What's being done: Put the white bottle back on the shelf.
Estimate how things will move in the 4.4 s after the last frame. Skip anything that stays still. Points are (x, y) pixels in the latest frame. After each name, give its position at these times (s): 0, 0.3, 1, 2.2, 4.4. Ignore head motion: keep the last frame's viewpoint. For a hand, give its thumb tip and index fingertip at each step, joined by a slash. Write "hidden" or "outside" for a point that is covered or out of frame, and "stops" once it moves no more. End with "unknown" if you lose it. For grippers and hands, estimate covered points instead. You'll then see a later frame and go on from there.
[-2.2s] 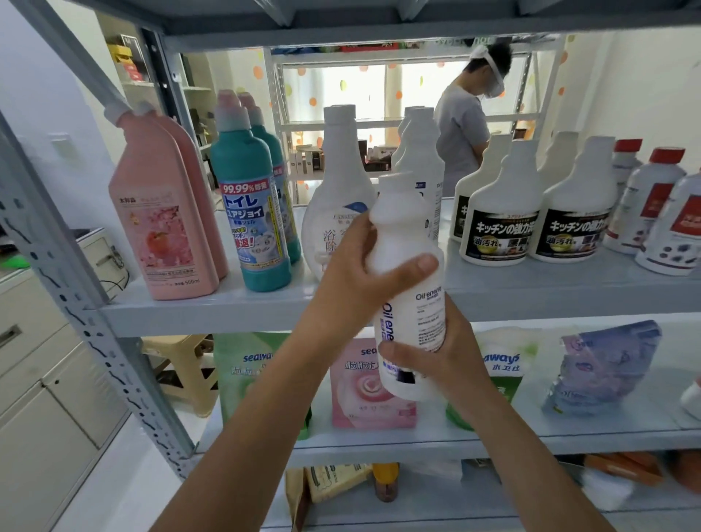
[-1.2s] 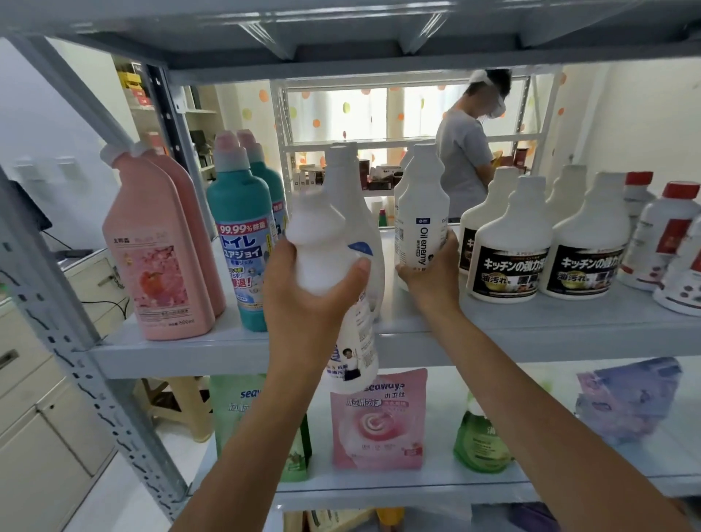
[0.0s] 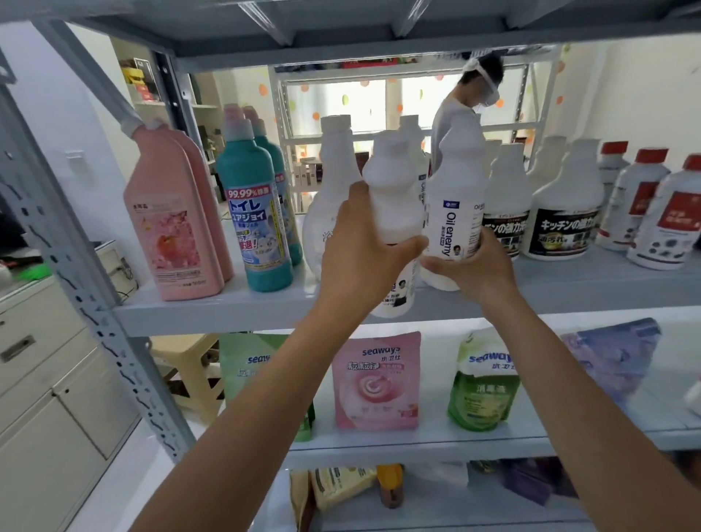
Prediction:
white Oil enemy bottle: (394, 225) (433, 211) (421, 208) stops
white Oil enemy bottle: (456, 208) (500, 209) (540, 274) (374, 467) (436, 428)
left hand: (425, 236)/(381, 192) (467, 213)/(419, 171) (504, 218)/(457, 179) (370, 367)/(361, 373) (412, 314)/(418, 335)
right hand: (419, 262)/(455, 232) (459, 265)/(494, 233) (482, 333)/(517, 293) outside/(384, 479) (444, 379)/(398, 380)

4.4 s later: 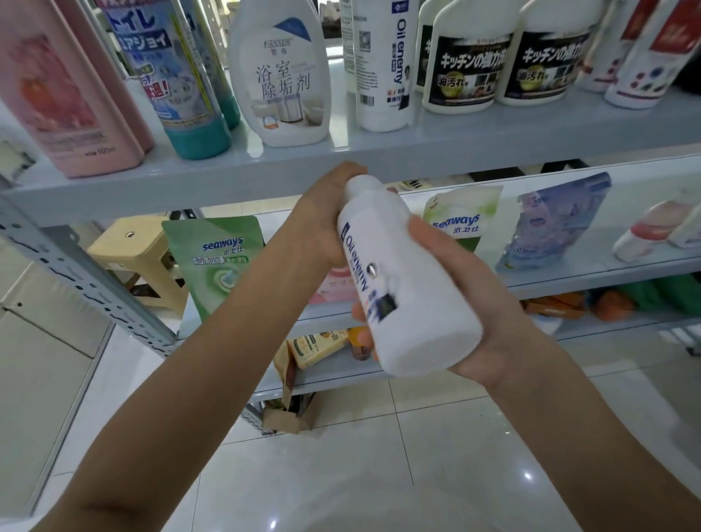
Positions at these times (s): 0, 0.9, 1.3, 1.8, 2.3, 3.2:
white Oil enemy bottle: (400, 274) (391, 256) (398, 233) (370, 238) (365, 198) (397, 44)
left hand: (375, 171)/(382, 194) (404, 176)/(401, 157) (412, 148)/(407, 134) (382, 159)/(380, 128) (381, 135)/(364, 105) (444, 84)/outside
right hand: (410, 223)/(361, 235) (388, 327)/(384, 266) (379, 313)/(399, 242) (347, 322)/(360, 258) (339, 298)/(369, 201) (410, 112)/(419, 24)

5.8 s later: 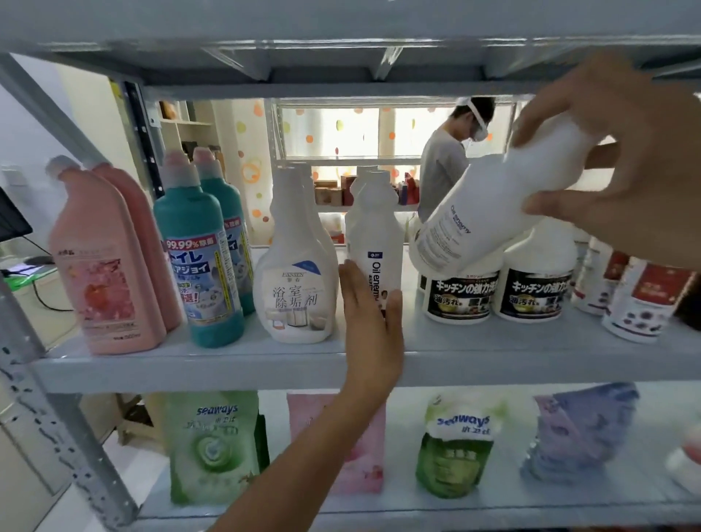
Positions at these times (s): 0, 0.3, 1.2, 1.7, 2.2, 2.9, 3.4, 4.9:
white Oil enemy bottle: (498, 203) (492, 344) (341, 471) (318, 476) (324, 461) (323, 454) (322, 454) (332, 448)
right hand: (493, 218)/(500, 146) (510, 335)/(498, 257) (373, 330)/(386, 346) (369, 329)/(380, 346) (365, 315)/(349, 317) (378, 314)/(350, 303) (370, 319)/(349, 306) (388, 309)/(366, 313)

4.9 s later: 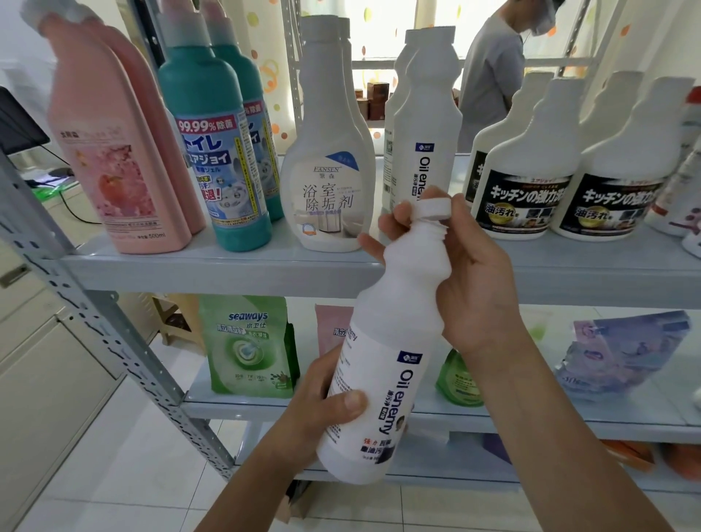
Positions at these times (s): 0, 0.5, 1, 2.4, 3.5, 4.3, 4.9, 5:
white Oil enemy bottle: (389, 346) (386, 343) (402, 356) (406, 302) (424, 275) (414, 246) (447, 169) (444, 165)
left hand: (380, 389)/(398, 350) (374, 398)/(388, 351) (395, 385)/(440, 367) (411, 352)/(400, 314) (435, 322)/(427, 283) (423, 280)/(416, 250) (444, 193)/(413, 147) (428, 177)/(406, 139)
right hand: (445, 206)/(420, 208) (431, 208)/(410, 200) (431, 210)/(422, 202) (443, 190)/(450, 184) (473, 139)/(445, 108) (423, 316)/(411, 246) (422, 238)/(463, 163) (419, 233)/(462, 159)

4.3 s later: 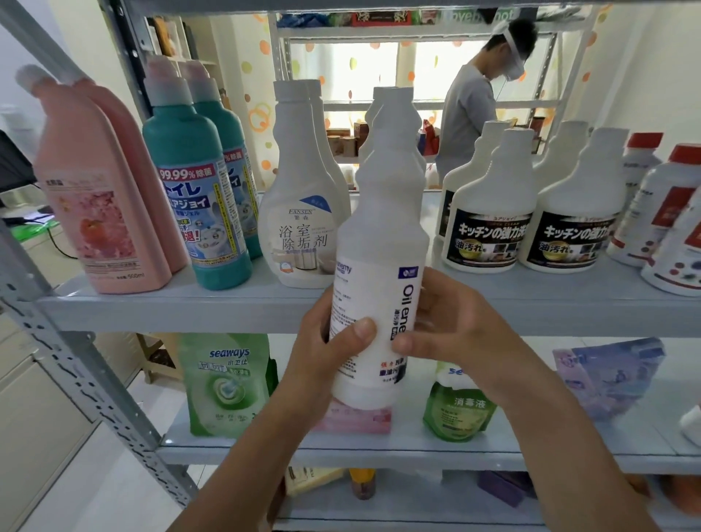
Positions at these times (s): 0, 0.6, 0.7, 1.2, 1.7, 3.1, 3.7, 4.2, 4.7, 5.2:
white Oil enemy bottle: (379, 285) (410, 213) (406, 210) (410, 211) (408, 205) (380, 209) stops
white kitchen cleaner bottle with black label: (492, 214) (492, 214) (492, 214) (492, 214) (492, 214) (492, 214) (498, 212) (495, 211) (480, 215) (557, 247)
left hand: (384, 319)/(386, 287) (407, 234)/(379, 191) (391, 220)/(374, 184) (363, 199)/(393, 201) (379, 195)/(400, 197) (419, 293)/(395, 255) (452, 309)/(437, 286) (448, 303)/(435, 285) (447, 306)/(437, 285) (495, 260)/(486, 264)
right hand: (389, 353)/(377, 284) (390, 276)/(424, 206) (388, 271)/(423, 202) (448, 198)/(408, 202) (440, 188)/(407, 202) (477, 230)/(535, 182) (501, 221)/(532, 193) (481, 247)/(533, 202) (452, 255)/(494, 201) (525, 305)/(544, 258)

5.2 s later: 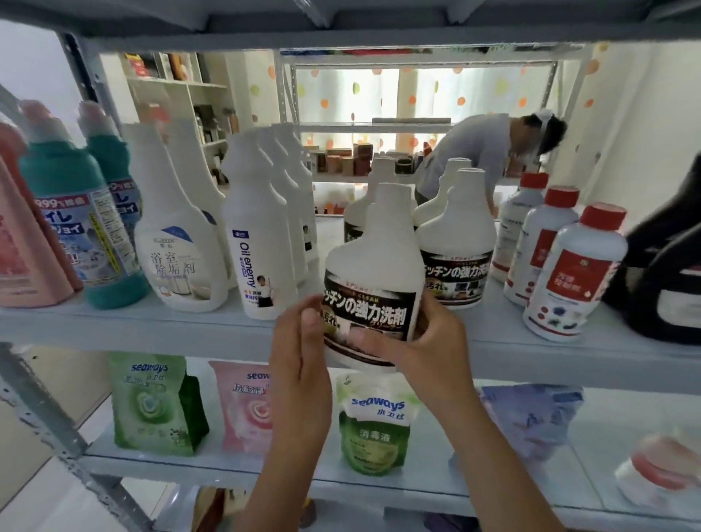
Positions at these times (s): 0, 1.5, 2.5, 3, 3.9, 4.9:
white kitchen cleaner bottle with black label: (375, 287) (329, 488) (354, 503) (339, 503) outside (343, 513)
left hand: (308, 297)/(328, 298) (319, 437)/(348, 449) (357, 431)/(351, 426) (333, 415)/(326, 403) (372, 414)/(369, 406) (346, 391)/(331, 407)
right hand: (344, 343)/(374, 297) (357, 523)/(331, 492) outside/(368, 493) (382, 487)/(355, 485) outside (377, 490)/(340, 507)

